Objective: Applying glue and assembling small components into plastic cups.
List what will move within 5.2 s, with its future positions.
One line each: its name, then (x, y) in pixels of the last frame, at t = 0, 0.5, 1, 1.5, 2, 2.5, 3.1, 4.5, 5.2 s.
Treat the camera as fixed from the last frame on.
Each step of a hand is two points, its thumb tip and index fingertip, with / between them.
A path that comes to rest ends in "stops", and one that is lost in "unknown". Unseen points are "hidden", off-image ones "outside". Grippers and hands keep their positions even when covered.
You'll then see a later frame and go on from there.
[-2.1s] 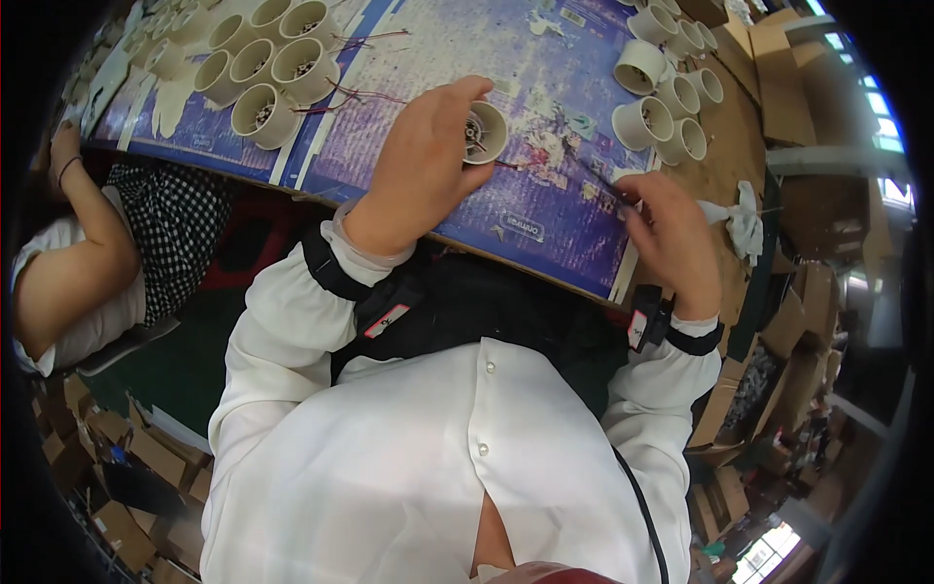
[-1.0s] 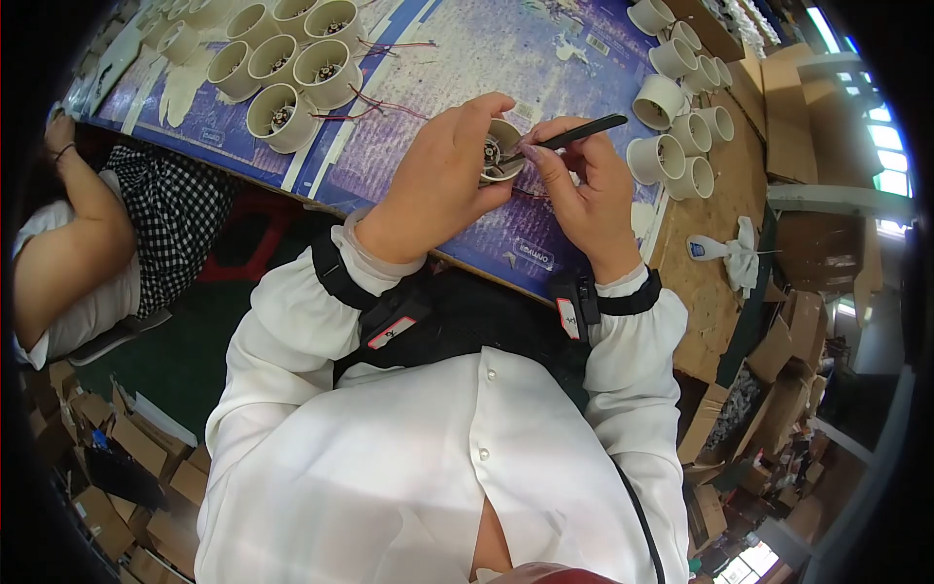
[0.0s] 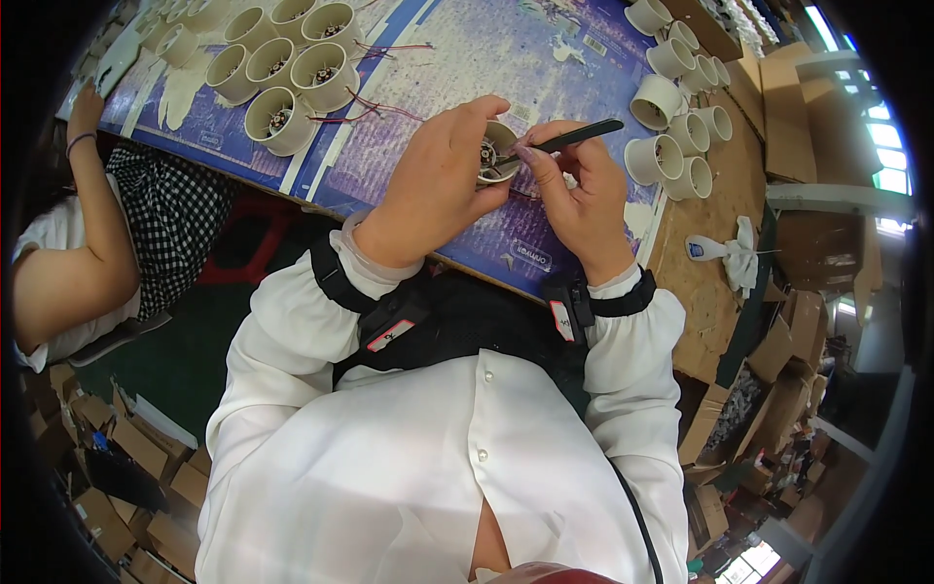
cream plastic cup with wired component: (493, 152) (494, 153) (495, 151) (494, 151) (494, 151) (495, 151) (489, 150) (491, 148) (457, 133)
dark green tweezers: (559, 142) (556, 142) (560, 145) (550, 147) (555, 146) (555, 147) (543, 147) (570, 146) (609, 216)
right hand: (526, 154)/(530, 137) (525, 151)/(531, 135) (529, 156)/(533, 138) (523, 160)/(527, 141) (527, 155)/(529, 139) (524, 157)/(526, 139) (519, 157)/(520, 142) (537, 153)/(543, 141) (647, 259)/(657, 254)

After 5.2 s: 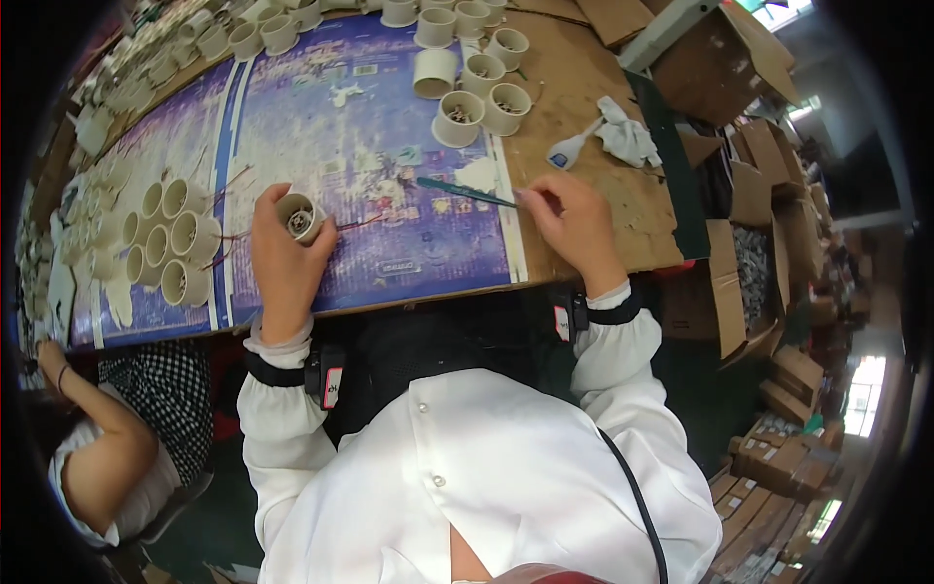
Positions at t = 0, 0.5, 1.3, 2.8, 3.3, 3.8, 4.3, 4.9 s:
small white glue bottle with blue label: (568, 150) (559, 149) (446, 212) (442, 217) (445, 214) stops
right hand: (519, 203)/(526, 191) (550, 165)/(561, 148) (450, 219)/(433, 199) (441, 232)/(439, 201) (440, 228)/(441, 198) (437, 225)/(438, 197) stops

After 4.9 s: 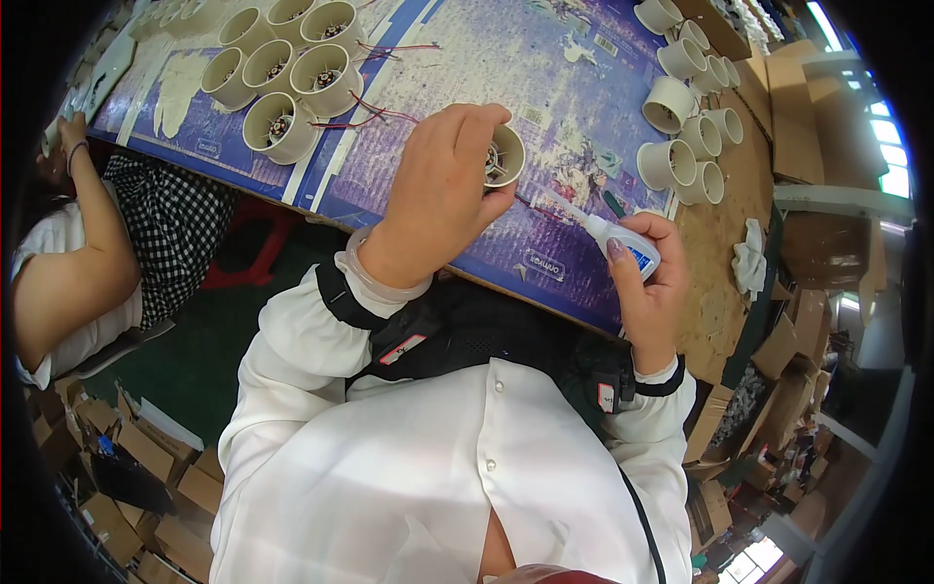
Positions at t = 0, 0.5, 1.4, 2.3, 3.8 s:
cream plastic cup with wired component: (495, 155) (496, 155) (495, 152) (335, 94) (338, 76)
small white glue bottle with blue label: (625, 245) (624, 246) (689, 221) (706, 250) (724, 287)
right hand: (609, 246)/(623, 226) (608, 247)/(621, 226) (701, 235)/(683, 200) (699, 261)/(708, 238) (663, 169)/(693, 144)

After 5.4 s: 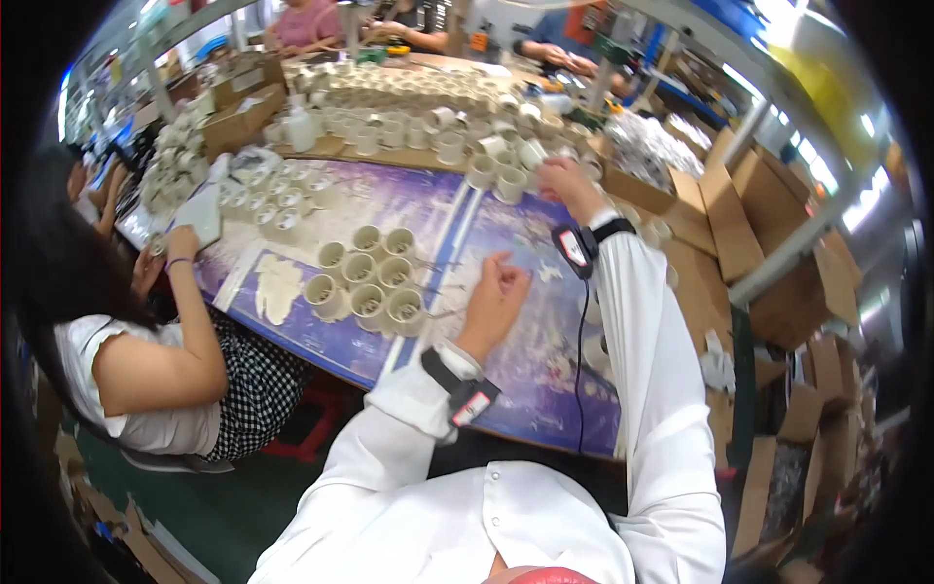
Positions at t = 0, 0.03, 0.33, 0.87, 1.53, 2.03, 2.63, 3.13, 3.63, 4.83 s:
cream plastic cup with wired component: hidden hidden hidden (601, 345) (601, 345) (601, 345) (601, 345) (586, 336) (537, 329) (522, 320)
cream plastic cup with wired component: hidden hidden (521, 157) (553, 216) hidden hidden hidden (569, 247) stops
cream plastic cup with wired component: (482, 172) (482, 172) (482, 172) (482, 172) (473, 176) (510, 204) (544, 261) stops
left hand: (513, 273)/(498, 255) (513, 274)/(497, 256) (511, 271)/(493, 258) (511, 263)/(493, 251) (507, 275)/(498, 264) (506, 268)/(494, 255) (526, 281)/(511, 254) (533, 306)/(531, 273) (541, 338)/(535, 294) (507, 296)/(523, 298)
right hand: (524, 172)/(527, 165) (523, 167)/(525, 161) (521, 155)/(515, 158) (550, 208)/(559, 210) (484, 170)/(489, 158) (516, 191)/(516, 187) (576, 258)/(574, 249) (584, 343)/(600, 330) (574, 326)/(571, 319) (545, 338)/(543, 317)

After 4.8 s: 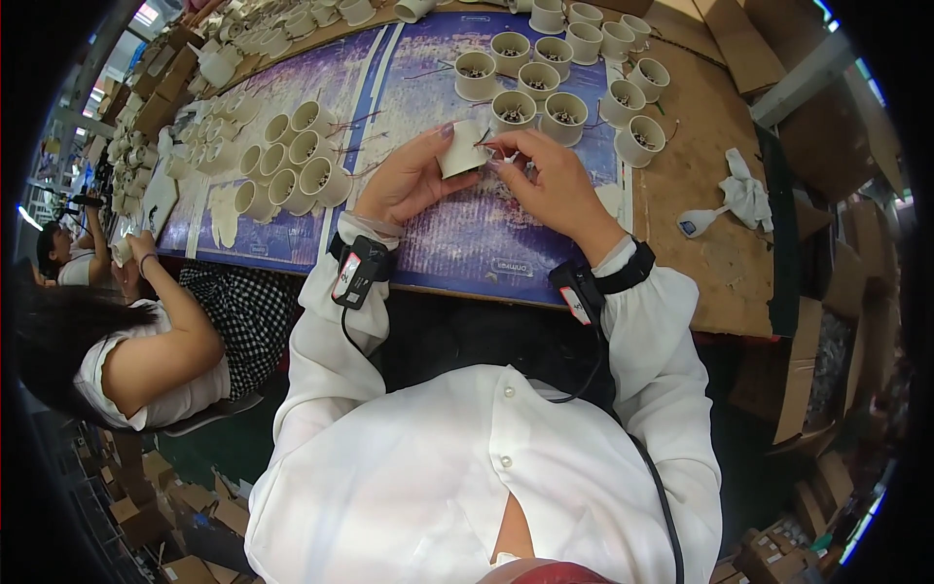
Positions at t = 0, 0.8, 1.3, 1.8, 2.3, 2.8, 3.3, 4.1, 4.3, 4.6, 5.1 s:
left hand: (440, 128)/(470, 126) (478, 171)/(462, 106) (488, 184)/(478, 117) (489, 183)/(479, 119) (482, 183)/(469, 113) (484, 185)/(469, 116) (490, 189)/(479, 126) (478, 171)/(469, 112) (468, 157)/(467, 111) (454, 138)/(466, 112) (460, 140)/(463, 112)
right hand: (501, 166)/(492, 141) (526, 153)/(513, 138) (513, 171)/(507, 151) (514, 166)/(511, 150) (512, 168)/(508, 155) (510, 171)/(507, 156) (510, 171)/(512, 159) (498, 173)/(500, 164) (499, 171)/(500, 161) (499, 173)/(498, 161) (502, 181)/(485, 164)

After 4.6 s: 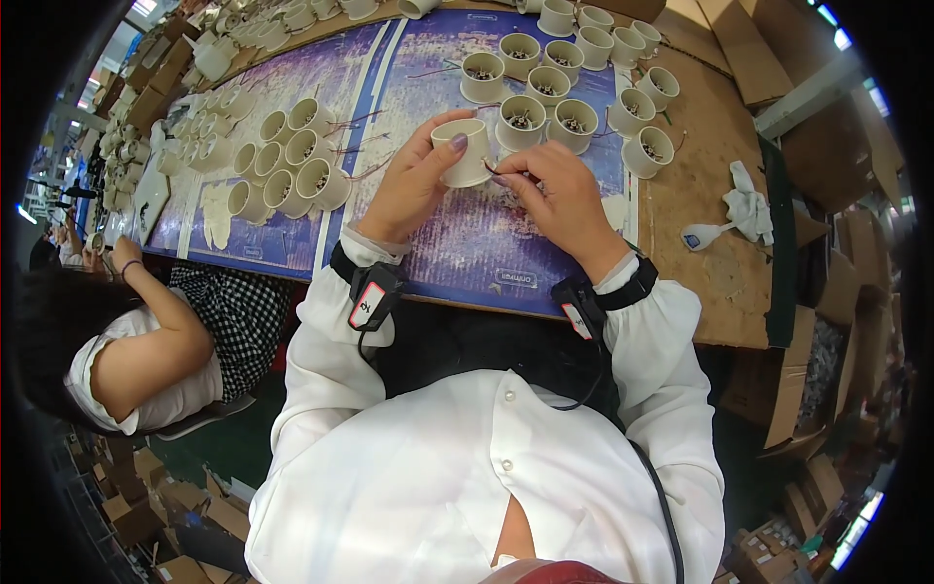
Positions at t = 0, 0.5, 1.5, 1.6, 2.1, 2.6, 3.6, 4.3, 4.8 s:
dark green tweezers: hidden hidden (612, 232) (612, 232) (590, 219) (568, 208) (536, 149) (513, 160) (507, 167)
cream plastic cup with wired component: (463, 152) (461, 151) (456, 169) (460, 171) (465, 183) (471, 190) stops
left hand: (460, 142)/(473, 114) (466, 144)/(468, 114) (472, 183)/(467, 140) (473, 191)/(469, 144) (482, 204)/(474, 154) stops
right hand: (506, 179)/(505, 167) (508, 187)/(492, 170) (498, 210)/(489, 200) (499, 211)/(489, 202) (544, 201)/(538, 189) (595, 218)/(583, 201) (526, 165)/(524, 154) (490, 179)/(488, 176) (487, 184)/(482, 175)

